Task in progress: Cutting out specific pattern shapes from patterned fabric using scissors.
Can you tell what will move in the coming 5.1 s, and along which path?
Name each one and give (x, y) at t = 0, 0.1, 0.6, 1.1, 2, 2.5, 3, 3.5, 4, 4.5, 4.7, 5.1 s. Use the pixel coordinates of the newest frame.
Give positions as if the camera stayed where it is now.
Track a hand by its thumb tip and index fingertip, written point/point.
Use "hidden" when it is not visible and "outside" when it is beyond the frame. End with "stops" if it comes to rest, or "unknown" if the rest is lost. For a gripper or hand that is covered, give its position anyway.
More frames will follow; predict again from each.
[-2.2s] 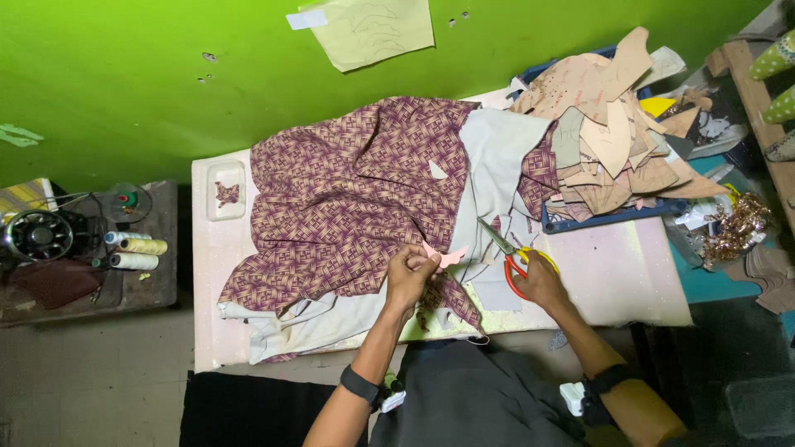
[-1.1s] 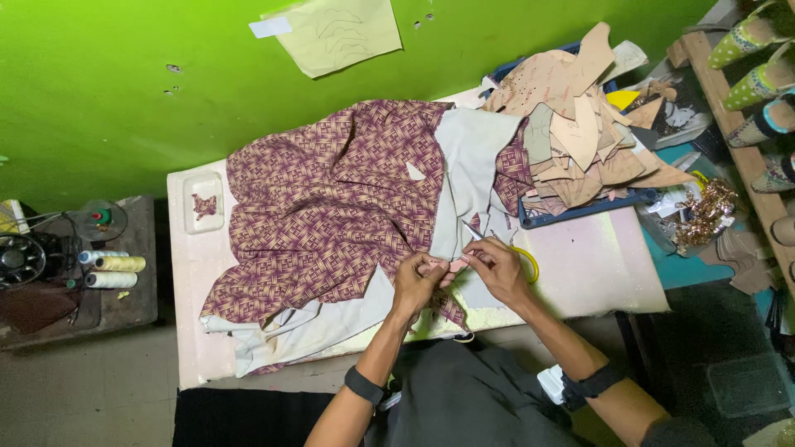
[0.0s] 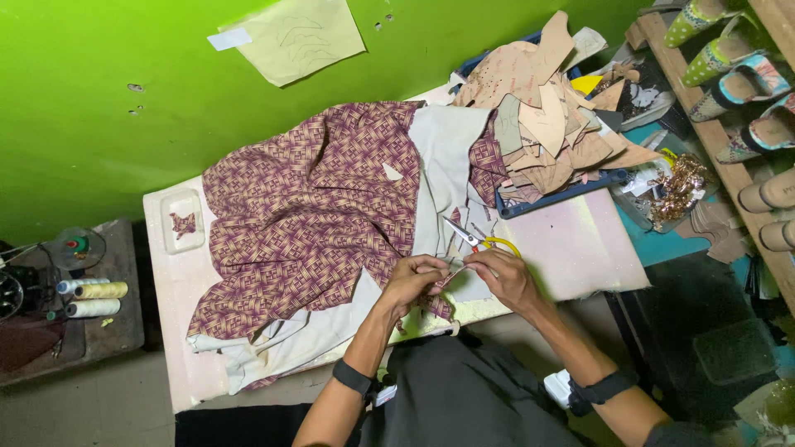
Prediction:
small pink pattern template: (455, 271) (457, 269) (453, 265) (488, 273) hidden hidden hidden (501, 272) stops
small purple patterned fabric cutout: (443, 278) (444, 276) (443, 276) (411, 268) (442, 282) (403, 282) (323, 328) (233, 371) (192, 315) (181, 261) (178, 236) (181, 222)
left hand: (443, 271)/(445, 268) (443, 272)/(446, 266) (453, 259)/(452, 265) (412, 245)/(415, 248) (438, 262)/(447, 278) (361, 294)/(345, 276) (226, 384)/(217, 374) (113, 440)/(107, 439) (76, 354)/(73, 348) (88, 282)/(83, 279) (87, 260)/(79, 250) (97, 283)/(93, 270)
right hand: (473, 267)/(469, 259) (475, 264)/(473, 255) (468, 273)/(462, 262) (503, 263)/(501, 259) (442, 288)/(439, 269) (398, 287)/(396, 278) (278, 357)/(282, 346) (143, 418)/(148, 409) (107, 331)/(111, 322) (97, 267)/(101, 260) (95, 246)/(107, 232) (104, 257)/(122, 240)

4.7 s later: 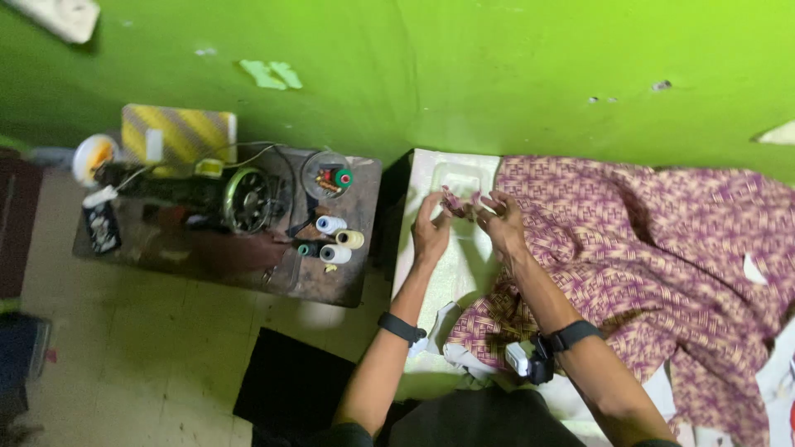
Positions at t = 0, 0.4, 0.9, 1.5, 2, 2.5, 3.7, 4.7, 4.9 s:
small purple patterned fabric cutout: (461, 205) (477, 193) stops
large purple patterned fabric: (646, 261) (646, 261) (646, 261) (646, 261) (622, 273) (622, 247) (684, 270) (669, 282) (669, 257)
left hand: (449, 216)/(443, 199) (456, 251)/(446, 229) (583, 329)/(581, 305) (759, 433)/(749, 438) outside outside/(787, 428) outside outside outside
right hand: (479, 211)/(487, 198) (501, 236)/(512, 220) (638, 342)/(645, 325) outside outside outside outside outside outside

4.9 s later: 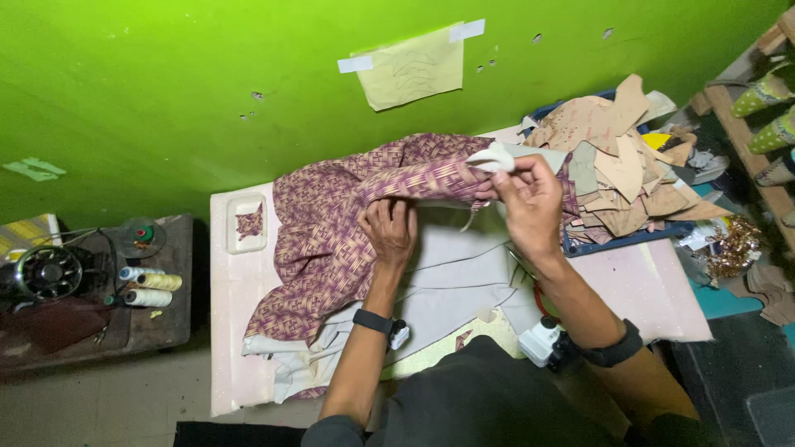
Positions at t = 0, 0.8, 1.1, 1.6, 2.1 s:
large purple patterned fabric: (354, 217) (389, 236) (383, 232) (376, 225) (388, 213)
left hand: (412, 212)/(401, 199) (391, 301)/(383, 306) (404, 280)/(417, 282) (408, 244)/(411, 240) (386, 274)/(392, 267)
right hand: (494, 174)/(499, 167) (500, 279)/(517, 253) (490, 260)/(500, 241) (489, 230)/(496, 214) (484, 255)/(484, 244)

